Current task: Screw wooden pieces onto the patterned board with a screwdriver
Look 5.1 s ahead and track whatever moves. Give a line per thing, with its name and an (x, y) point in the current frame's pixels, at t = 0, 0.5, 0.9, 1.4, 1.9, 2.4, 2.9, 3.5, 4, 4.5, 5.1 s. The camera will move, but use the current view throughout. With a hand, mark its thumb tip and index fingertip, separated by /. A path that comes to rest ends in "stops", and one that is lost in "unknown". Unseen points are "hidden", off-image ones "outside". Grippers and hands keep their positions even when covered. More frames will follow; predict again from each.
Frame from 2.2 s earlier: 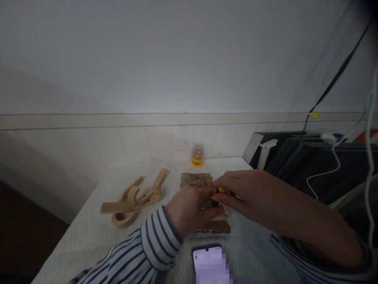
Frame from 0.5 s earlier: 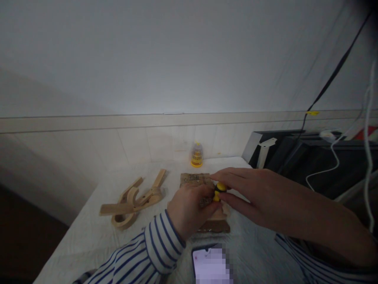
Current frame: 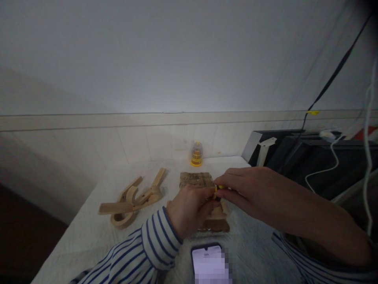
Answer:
left hand: (218, 204)/(226, 207) (219, 204)/(224, 201) (218, 203)/(221, 201) (217, 203)/(226, 204) (218, 205)/(224, 203) (218, 202)/(220, 202) (216, 203)/(225, 207) (216, 202)/(219, 201) (217, 202)/(215, 200) stops
right hand: (223, 191)/(223, 196) (219, 193)/(224, 195) (222, 197)/(215, 195) (223, 192)/(218, 198) (219, 194)/(218, 198) (223, 199)/(212, 198) (221, 195)/(221, 198) (219, 192)/(223, 197) (215, 196)/(219, 195) (225, 198)/(215, 199) (230, 196)/(222, 202)

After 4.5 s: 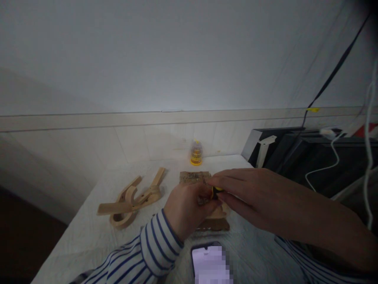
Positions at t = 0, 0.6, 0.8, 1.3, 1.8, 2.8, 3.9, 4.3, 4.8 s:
left hand: (217, 200)/(212, 202) (219, 203)/(213, 200) (218, 203)/(212, 200) (217, 204)/(223, 203) (219, 205)/(226, 208) (218, 201)/(225, 205) (216, 203)/(220, 202) (220, 204)/(228, 206) (221, 206)/(225, 201)
right hand: (224, 197)/(215, 198) (230, 195)/(222, 201) (230, 196)/(221, 202) (225, 193)/(222, 200) (219, 197)/(226, 199) (224, 192)/(221, 197) (225, 196)/(215, 199) (225, 193)/(221, 198) (221, 195)/(222, 198)

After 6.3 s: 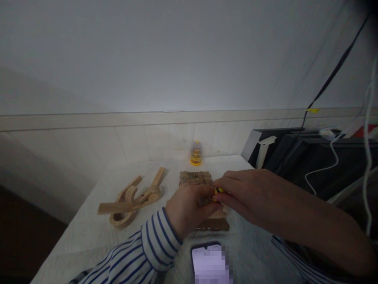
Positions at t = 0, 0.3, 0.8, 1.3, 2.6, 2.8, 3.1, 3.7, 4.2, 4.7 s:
left hand: (221, 206)/(223, 203) (218, 203)/(223, 203) (217, 204)/(224, 208) (220, 205)/(223, 203) (218, 205)/(225, 209) (219, 206)/(222, 204) (217, 204)/(219, 207) (216, 202)/(217, 209) (217, 207)/(217, 203) (217, 205)/(216, 206)

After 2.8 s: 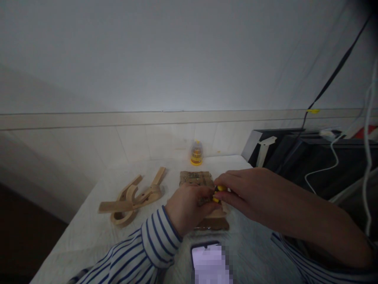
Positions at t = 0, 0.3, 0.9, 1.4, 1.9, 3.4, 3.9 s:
right hand: (221, 192)/(224, 196) (221, 197)/(218, 196) (222, 194)/(223, 197) (221, 194)/(224, 195) (228, 196)/(220, 196) (224, 193)/(222, 195) (228, 197)/(221, 198)

